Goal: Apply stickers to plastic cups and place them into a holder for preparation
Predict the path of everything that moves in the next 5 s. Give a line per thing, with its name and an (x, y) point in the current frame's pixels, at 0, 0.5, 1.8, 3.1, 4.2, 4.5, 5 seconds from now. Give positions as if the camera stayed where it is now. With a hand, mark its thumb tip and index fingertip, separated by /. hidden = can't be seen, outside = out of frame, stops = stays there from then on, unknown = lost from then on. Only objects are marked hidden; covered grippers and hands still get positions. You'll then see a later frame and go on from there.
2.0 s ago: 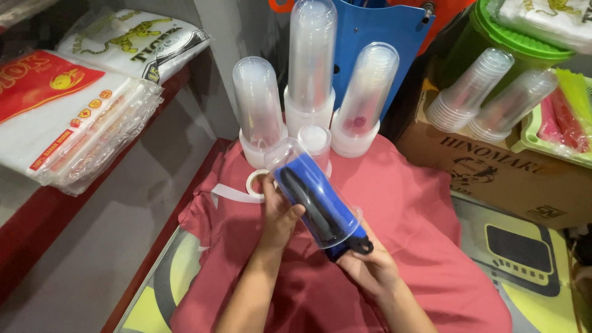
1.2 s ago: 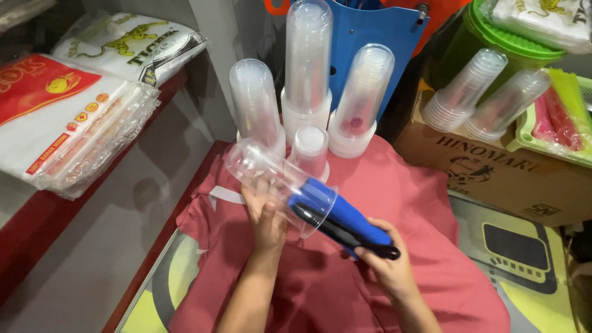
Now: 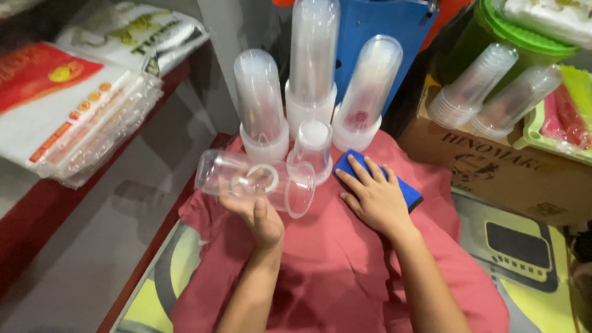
clear plastic cup: (256, 182) (288, 186) (314, 181) (322, 183) stops
round pink sticker: hidden hidden (272, 169) (259, 180) hidden hidden (258, 181)
left hand: (261, 199)/(217, 177) (294, 211)/(262, 169) (268, 180)/(265, 171) (256, 177)/(258, 173) stops
right hand: (342, 195)/(337, 173) (307, 222)/(318, 171) (310, 205)/(327, 154) (258, 178)/(258, 160) (259, 178)/(254, 166) (261, 177)/(255, 167) (267, 173)/(258, 170)

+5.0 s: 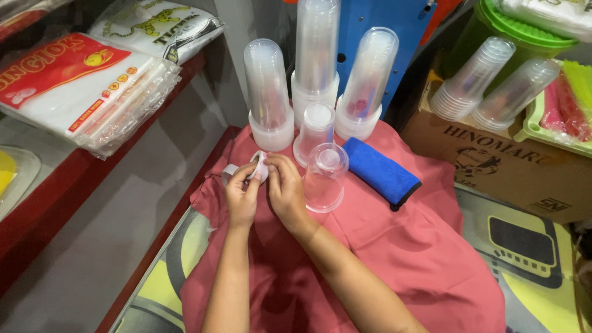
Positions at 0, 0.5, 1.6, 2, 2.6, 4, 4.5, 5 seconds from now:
clear plastic cup: (326, 178) (326, 178) (326, 178) (326, 178) (330, 177) (325, 72) (316, 86) (320, 87)
white sticker roll: (258, 166) (260, 164) (265, 164) (268, 165) (271, 168) (263, 178) stops
round pink sticker: (263, 174) (266, 164) (260, 172) (257, 176) hidden (376, 69) (354, 96) (351, 90)
left hand: (261, 173)/(263, 168) (260, 172)/(261, 166) (275, 185)/(272, 165) (275, 185)/(276, 166) (284, 180)/(278, 171) (327, 68)/(295, 23) (300, 81)/(289, 38) (301, 84)/(293, 39)
right hand: (272, 165)/(263, 162) (265, 173)/(267, 155) (257, 181)/(253, 175) (254, 190)/(249, 182) (317, 169)/(332, 137) (380, 74)/(416, 30) (363, 94)/(363, 80) (357, 100)/(356, 89)

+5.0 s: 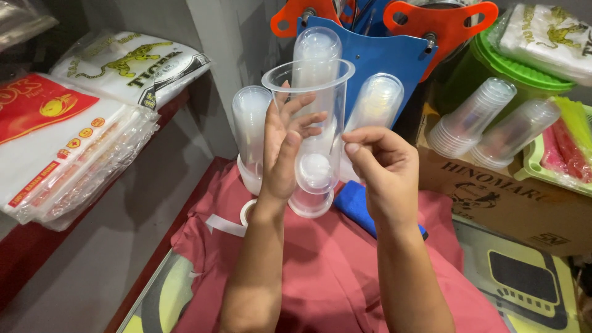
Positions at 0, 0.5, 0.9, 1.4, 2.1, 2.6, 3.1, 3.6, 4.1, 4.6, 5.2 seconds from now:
clear plastic cup: (311, 127) (315, 128) (317, 129) (320, 126) (322, 129) (321, 131) (341, 156) (326, 206) (431, 147) (454, 71) (401, 102)
round pink sticker: (343, 137) (326, 144) (329, 141) (330, 139) (333, 139) (332, 147) (347, 164) (328, 212) (373, 161) (435, 92) (390, 130)
left hand: (292, 135)/(284, 84) (293, 135)/(288, 83) (295, 136)/(292, 85) (299, 134)/(295, 84) (301, 137)/(298, 84) (299, 142)/(298, 86) (311, 171)/(318, 102) (324, 236)/(305, 159) (280, 232)/(285, 204) (276, 222)/(282, 206) (276, 223)/(282, 205)
right hand: (349, 147)/(348, 136) (333, 146)/(363, 114) (339, 140)/(373, 130) (340, 139)/(367, 141) (340, 138)/(357, 151) (326, 149)/(373, 107) (337, 200)/(392, 123) (322, 276)/(371, 193) (474, 194)/(533, 151) (497, 33)/outside (409, 84)/(406, 43)

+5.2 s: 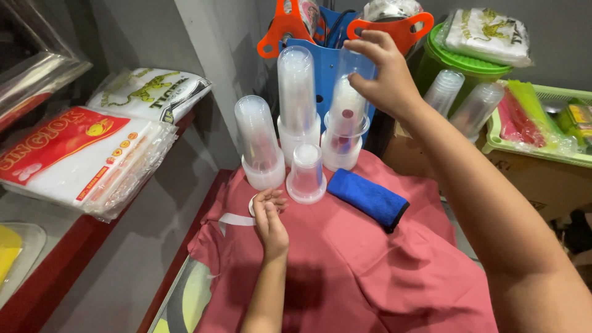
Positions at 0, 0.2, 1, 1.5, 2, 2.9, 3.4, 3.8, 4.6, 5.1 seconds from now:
clear plastic cup: (352, 91) (349, 103) (346, 112) (344, 113) (332, 111) stops
round pink sticker: (348, 114) (345, 122) (341, 135) (341, 136) (330, 137) stops
clear plastic cup: (257, 133) (257, 133) (257, 133) (257, 133) (257, 133) (257, 133) (257, 133) (257, 133) (253, 133) (268, 158)
left hand: (267, 203)/(271, 190) (266, 202)/(270, 190) (266, 202)/(269, 189) (265, 202)/(269, 190) (265, 202)/(269, 190) (266, 161)/(230, 151) (276, 170)/(222, 143) (278, 170)/(237, 147) stops
right hand: (353, 74)/(343, 45) (350, 88)/(341, 60) (344, 105)/(336, 80) (344, 106)/(335, 81) (345, 111)/(351, 83) (291, 183)/(311, 153) (296, 181)/(315, 151) (269, 135)/(278, 110) (237, 124)/(243, 87) unknown

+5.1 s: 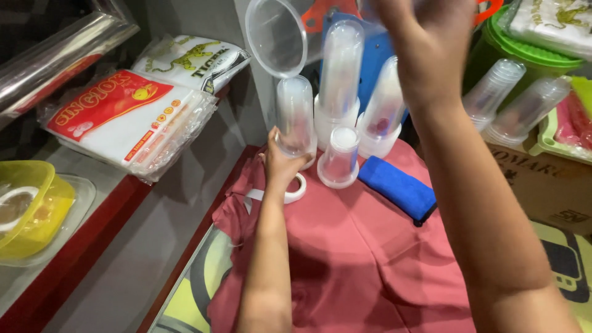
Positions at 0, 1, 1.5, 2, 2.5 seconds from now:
blue folded cloth: (398, 190) (394, 191) (389, 186) (355, 190) (388, 201)
clear plastic cup: (306, 141) (331, 194) (327, 185) stops
left hand: (312, 156)/(276, 129) (345, 220)/(314, 164) (331, 208)/(317, 164) (329, 208)/(321, 162) (319, 208)/(317, 163)

